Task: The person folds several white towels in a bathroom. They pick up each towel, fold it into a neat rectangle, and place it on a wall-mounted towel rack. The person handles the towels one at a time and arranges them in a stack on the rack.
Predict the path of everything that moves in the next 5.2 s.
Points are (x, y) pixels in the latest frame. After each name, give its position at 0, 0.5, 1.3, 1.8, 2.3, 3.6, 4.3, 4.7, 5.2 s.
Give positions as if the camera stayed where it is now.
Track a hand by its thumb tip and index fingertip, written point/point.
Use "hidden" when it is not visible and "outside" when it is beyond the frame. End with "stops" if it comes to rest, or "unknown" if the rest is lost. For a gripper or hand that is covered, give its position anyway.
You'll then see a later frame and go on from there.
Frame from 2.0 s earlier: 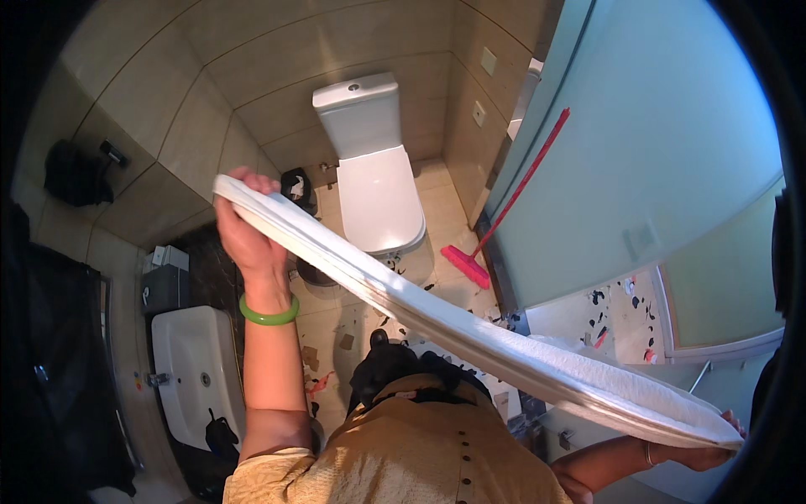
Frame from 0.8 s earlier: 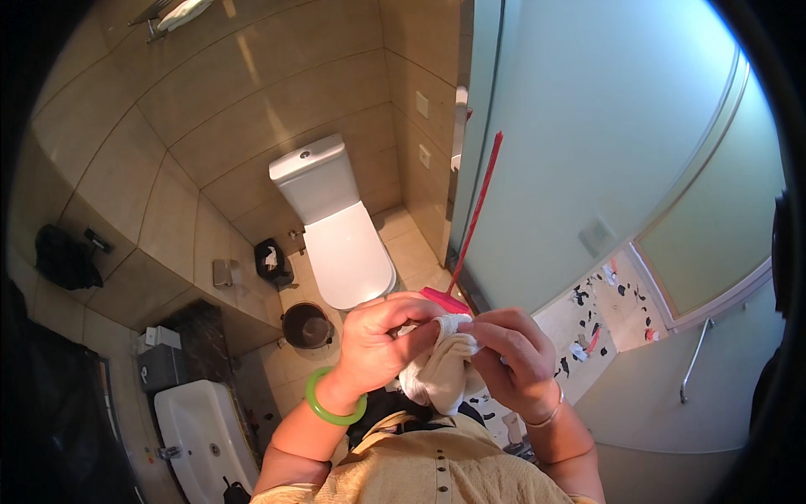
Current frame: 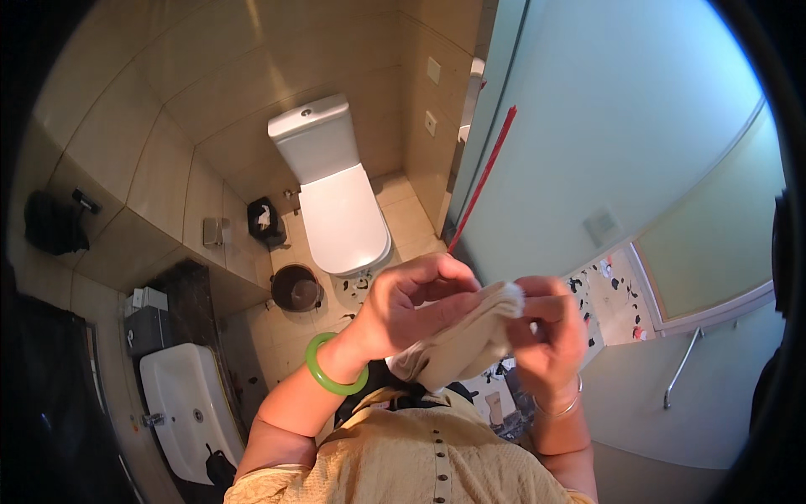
white towel: (460, 340) (506, 332) (464, 392) (487, 350) (518, 384) (520, 422) (566, 401) (586, 420) (577, 424)
left hand: (469, 306)/(474, 291) (424, 349)/(420, 312) (269, 389)/(301, 397) (335, 350)/(361, 308) (357, 340)/(354, 325) (479, 348)/(450, 324) (300, 441)/(279, 373) (569, 366)/(576, 342) (583, 381)/(561, 235)
right hand: (509, 317)/(523, 306) (589, 323)/(615, 315) (667, 396)/(667, 406) (659, 334)/(665, 334) (675, 403)/(691, 397) (578, 309)/(570, 279) (693, 453)/(686, 405) (664, 248)/(624, 296) (622, 254)/(578, 310)

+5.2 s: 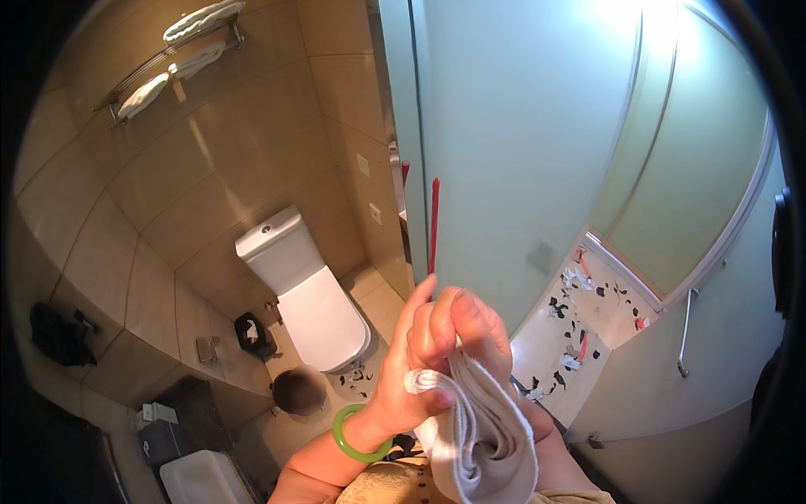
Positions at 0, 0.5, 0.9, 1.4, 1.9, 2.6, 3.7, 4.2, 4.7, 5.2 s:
white towel: (481, 435) (448, 395) (413, 339) (416, 321) (422, 281) (405, 397) (365, 352) (417, 390) (431, 381) (432, 381)
left hand: (439, 399)/(442, 295) (410, 361)/(393, 362) (359, 322)/(350, 315) (399, 402)/(403, 370) (380, 348)/(405, 326) (370, 388)/(387, 377) (355, 382)/(352, 346) (385, 444)/(398, 401) (381, 419)/(403, 389) (405, 431)/(415, 398)
right hand: (466, 297)/(445, 349) (506, 334)/(433, 310) (450, 400)/(454, 351) (446, 329)/(444, 302) (468, 294)/(460, 255) (455, 355)/(433, 364) (411, 376)/(413, 359) (423, 399)/(409, 373) (429, 381)/(425, 350) (475, 348)/(446, 346)

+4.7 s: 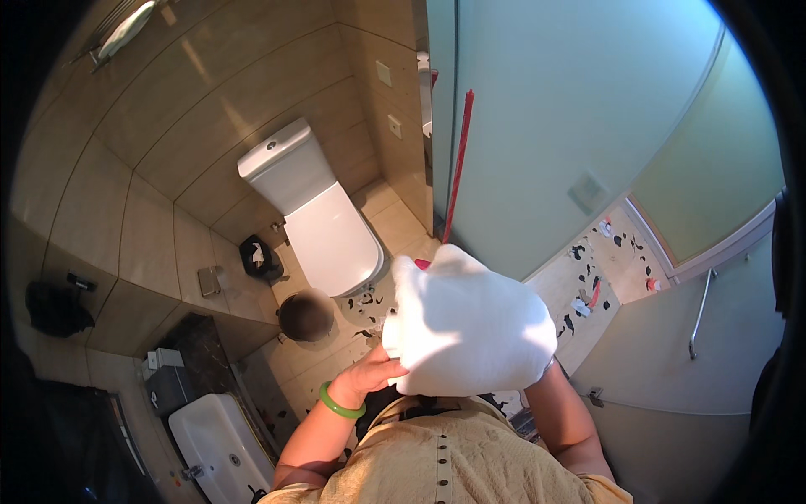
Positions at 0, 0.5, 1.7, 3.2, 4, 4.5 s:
white towel: (469, 328) (467, 325) (439, 391) (431, 333) (436, 382) (445, 368)
left hand: (407, 370)/(432, 332) (432, 384)/(447, 346) (437, 378)/(421, 339) (421, 343)/(421, 311) (430, 371)/(453, 350) (432, 360)/(443, 340)
right hand: (469, 330)/(465, 290) (518, 291)/(484, 283) (469, 361)/(462, 341) (462, 337)/(454, 281) (444, 384)/(446, 368) (468, 378)/(469, 369)

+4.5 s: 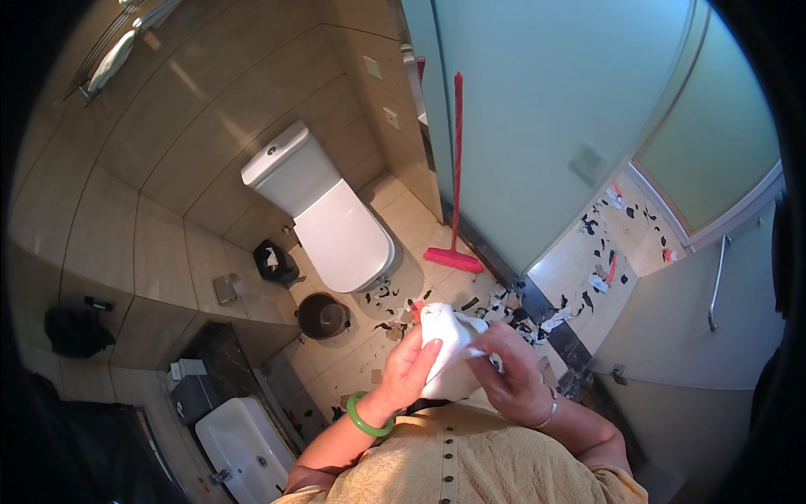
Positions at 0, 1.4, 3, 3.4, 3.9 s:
white towel: (450, 353) (480, 343) (433, 287) (420, 283) (423, 274)
left hand: (437, 346)/(448, 325) (462, 380)/(462, 337) (268, 270)/(260, 258) (287, 275)/(290, 267) (344, 285)/(351, 287)
right hand: (472, 363)/(471, 353) (513, 330)/(531, 323) (590, 204)/(599, 201) (550, 212)/(560, 216) (504, 228)/(515, 232)

